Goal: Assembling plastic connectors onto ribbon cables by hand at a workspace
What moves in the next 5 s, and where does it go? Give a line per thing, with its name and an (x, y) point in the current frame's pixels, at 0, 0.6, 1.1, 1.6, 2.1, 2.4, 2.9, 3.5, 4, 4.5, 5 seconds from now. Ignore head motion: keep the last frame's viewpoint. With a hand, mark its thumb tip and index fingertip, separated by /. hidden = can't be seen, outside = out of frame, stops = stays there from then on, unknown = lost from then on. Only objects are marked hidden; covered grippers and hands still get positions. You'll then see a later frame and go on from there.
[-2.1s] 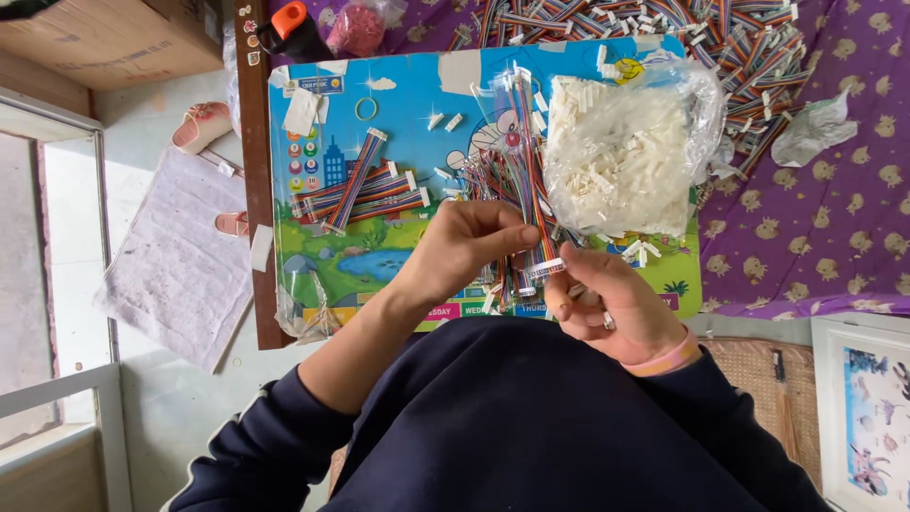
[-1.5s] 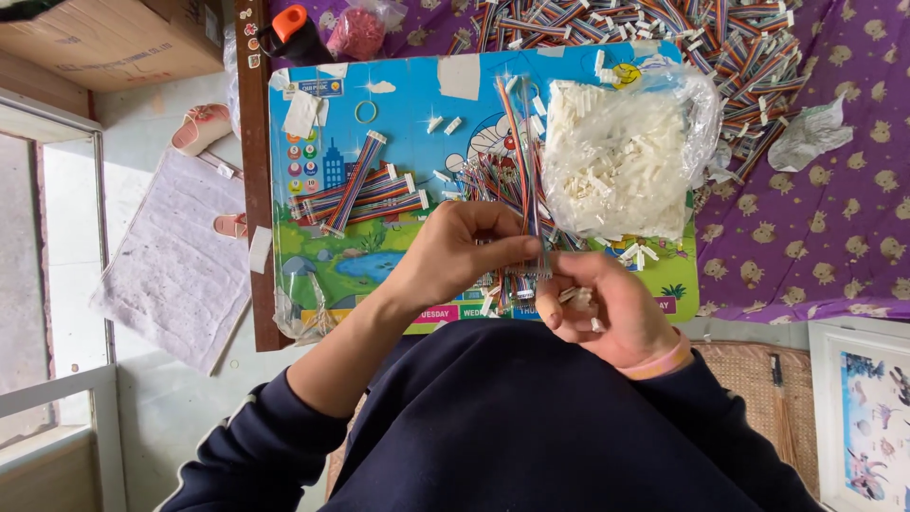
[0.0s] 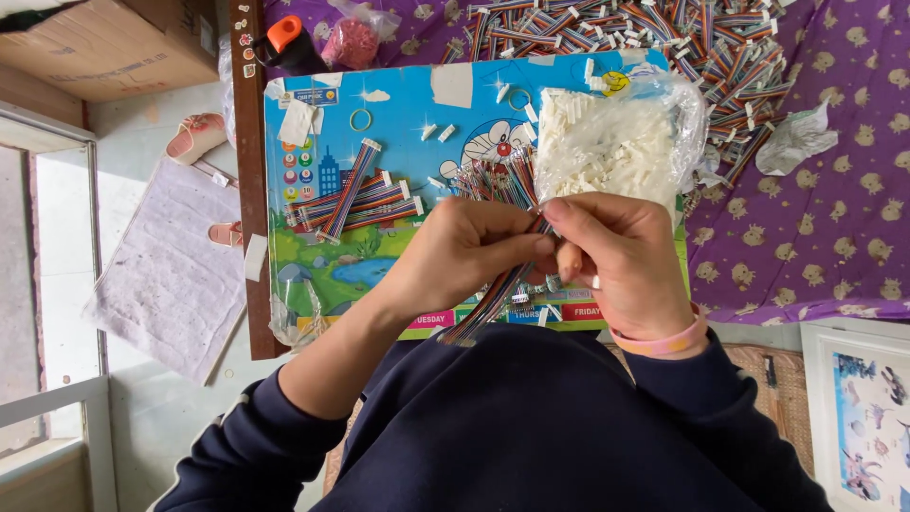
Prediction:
rainbow ribbon cable: (500, 282) (491, 278) (491, 285) (483, 291) (485, 284) (470, 283) (453, 287) (457, 304) (439, 306) stops
white plastic connector: hidden hidden hidden hidden hidden hidden (517, 237) (520, 271) (527, 279) stops
left hand: (545, 240)/(547, 260) (535, 236)/(540, 255) (533, 237)/(534, 266) (530, 251)/(531, 276) (534, 252)/(534, 273) (526, 254)/(525, 262) (499, 269)/(505, 276) (508, 306)/(513, 308) (501, 305)/(507, 307) (500, 313)/(506, 314) (500, 304)/(502, 305)
right hand: (553, 206)/(540, 220) (553, 211)/(536, 215) (565, 214)/(555, 246) (537, 209)/(537, 256) (537, 206)/(546, 256) (547, 208)/(545, 247) (534, 237)/(509, 218) (523, 289)/(505, 263) (539, 287)/(520, 266) stops

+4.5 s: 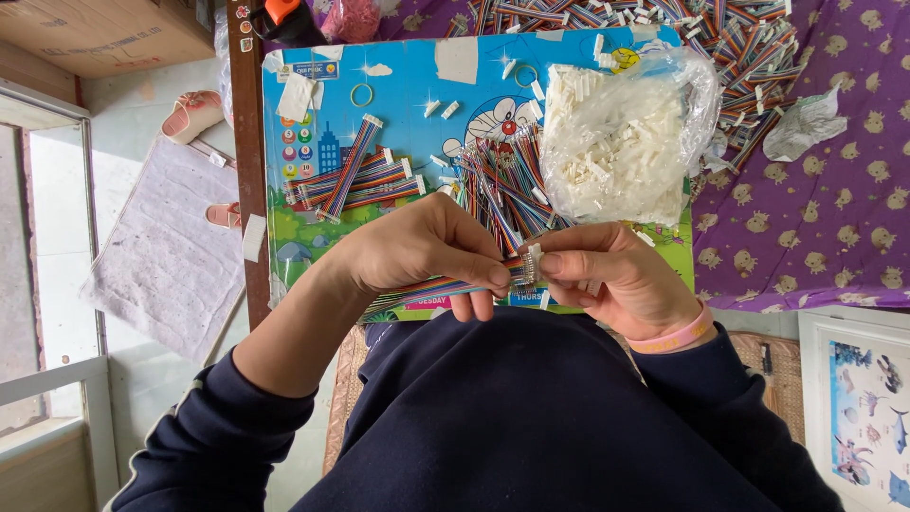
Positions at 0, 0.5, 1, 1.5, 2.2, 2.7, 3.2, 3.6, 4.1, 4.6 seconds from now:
left hand: (506, 289)/(511, 291) (506, 281)/(508, 281) (507, 270)/(511, 271) (512, 271)/(520, 273) (508, 289)/(512, 284) (510, 288)/(515, 290) (510, 292)/(514, 291) (509, 289)/(511, 291) (513, 281)/(515, 284) (506, 287)/(513, 289)
right hand: (548, 267)/(531, 245) (544, 268)/(527, 248) (545, 252)/(522, 228) (547, 242)/(527, 237) (545, 256)/(524, 241) (550, 265)/(532, 248) (547, 266)/(528, 254) (543, 269)/(527, 255) (543, 262)/(530, 240) (543, 276)/(530, 256)

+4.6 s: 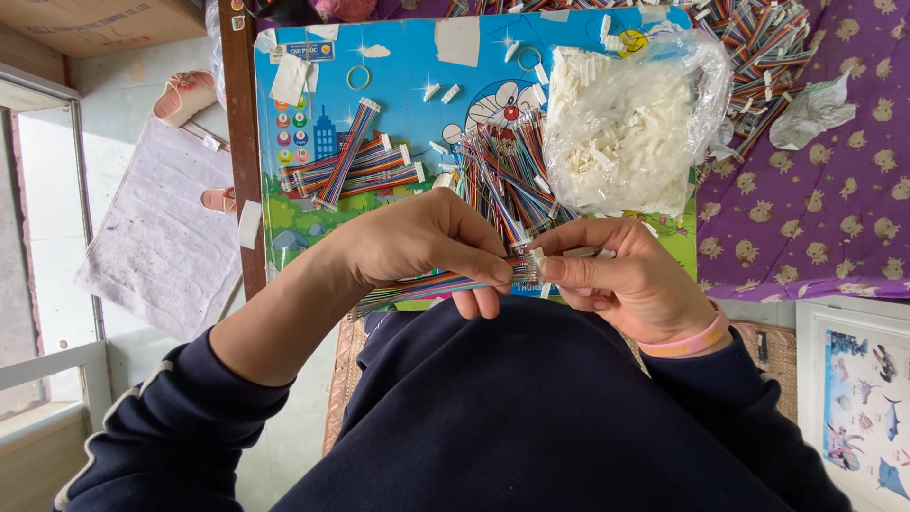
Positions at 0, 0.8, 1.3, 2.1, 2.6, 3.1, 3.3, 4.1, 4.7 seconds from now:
rainbow ribbon cable: (441, 283) (435, 294) (437, 286) (443, 280) (453, 287) (452, 291) (452, 287) (469, 255) (480, 241)
white plastic connector: (539, 263) (530, 268) (533, 260) (539, 256) (535, 254) (531, 255) (531, 256) (536, 229) (531, 224)
left hand: (508, 285)/(516, 286) (508, 295)/(510, 296) (512, 281)/(512, 285) (518, 277)/(515, 284) (515, 280)/(513, 289) (512, 277)/(510, 290) (511, 278)/(509, 290) (527, 235)/(521, 269) (511, 238)/(511, 267)
right hand: (547, 272)/(533, 251) (537, 273)/(528, 260) (536, 264)/(527, 250) (546, 266)/(534, 253) (539, 262)/(526, 252) (533, 263)/(527, 252) (532, 266)/(526, 256) (529, 243)/(529, 230) (531, 233)/(525, 222)

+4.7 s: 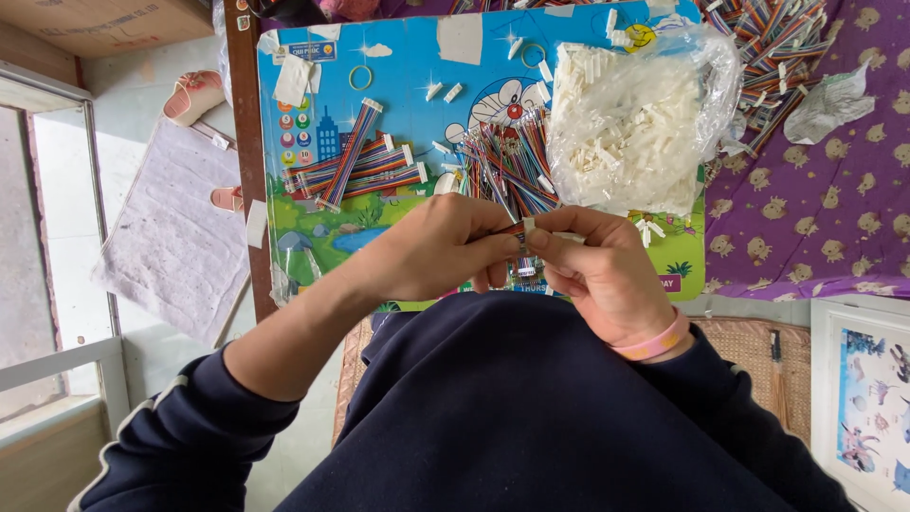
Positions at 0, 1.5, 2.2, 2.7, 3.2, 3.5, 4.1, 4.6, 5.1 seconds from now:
rainbow ribbon cable: (476, 249) (383, 157) (363, 150) stops
rainbow ribbon cable: hidden (512, 194) (527, 211) (540, 190) (503, 186) (494, 205) (505, 263) (491, 269) (477, 265)
white plastic connector: (528, 232) (402, 125) (381, 97) stops
left hand: (510, 243)/(510, 273) (407, 162)/(403, 136) (484, 182)/(516, 203) (466, 180)/(546, 211) (537, 230)/(535, 251) (515, 199)/(521, 227) (558, 225)/(549, 245) (545, 230)/(547, 242) (539, 233)/(535, 246)
right hand: (531, 236)/(526, 225) (532, 231)/(538, 242) (548, 282)/(547, 292) (529, 263)/(542, 283) (524, 284)/(534, 297) (520, 293)/(533, 310) (555, 176)/(542, 191) (550, 186)/(534, 217) (553, 190)/(538, 212)

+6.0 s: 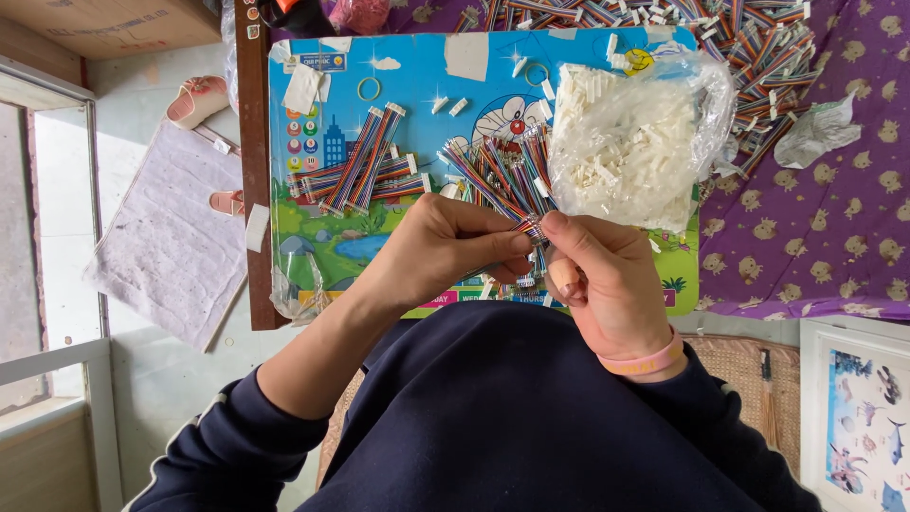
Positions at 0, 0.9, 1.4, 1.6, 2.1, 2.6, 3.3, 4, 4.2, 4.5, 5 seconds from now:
rainbow ribbon cable: (476, 267) (456, 280) (462, 277) (470, 299) (449, 290) (449, 286) (442, 290) (452, 288) (450, 293) (455, 294) (482, 244)
white plastic connector: hidden (538, 259) (526, 256) (521, 255) (534, 265) (537, 267) (531, 266) (522, 261) (522, 267) (512, 271) (519, 236)
left hand: (528, 244)/(530, 255) (511, 259)/(512, 272) (516, 268)/(520, 268) (528, 302)/(535, 300) (511, 291)/(517, 290) (512, 289)/(518, 287) (510, 288)/(514, 287) (506, 272)/(507, 287) (501, 276)/(501, 299) (508, 277)/(500, 302) (502, 241)/(499, 261)
right hand: (552, 217)/(552, 260) (541, 238)/(525, 229) (530, 283)/(512, 257) (531, 260)/(513, 226) (546, 269)/(529, 258) (547, 274)/(532, 260) (543, 270)/(528, 258) (523, 267)/(519, 255) (522, 275)/(517, 263) (507, 279)/(507, 271) (518, 244)/(517, 230)

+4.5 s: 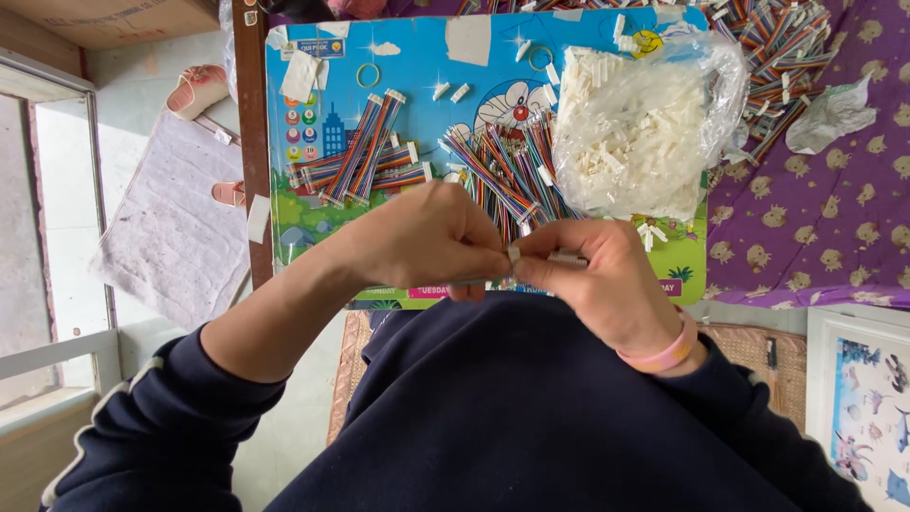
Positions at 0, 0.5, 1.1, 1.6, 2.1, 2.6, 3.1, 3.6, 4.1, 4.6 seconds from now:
rainbow ribbon cable: (455, 282) (483, 230) (413, 144) stops
rainbow ribbon cable: (489, 174) (489, 174) (495, 174) (523, 121) (483, 170) (498, 259) (491, 258) (488, 265) (478, 262) (459, 245)
white plastic connector: (513, 257) (521, 222) (413, 111) stops
left hand: (510, 264)/(502, 290) (504, 227)/(501, 247) (458, 173)/(455, 179) (519, 192)/(521, 203) (475, 95)/(494, 119) (560, 206)/(555, 227) (549, 204)/(555, 229) (553, 220)/(554, 239) (546, 215)/(542, 232) (523, 209)/(526, 225)
right hand: (509, 266)/(509, 257) (520, 230)/(519, 216) (520, 211)/(529, 214) (529, 224)/(523, 244) (516, 267)/(518, 288) (572, 163)/(558, 172) (577, 180)/(555, 172) (565, 172)/(554, 192) (557, 168)/(537, 213) (555, 204)/(537, 175)

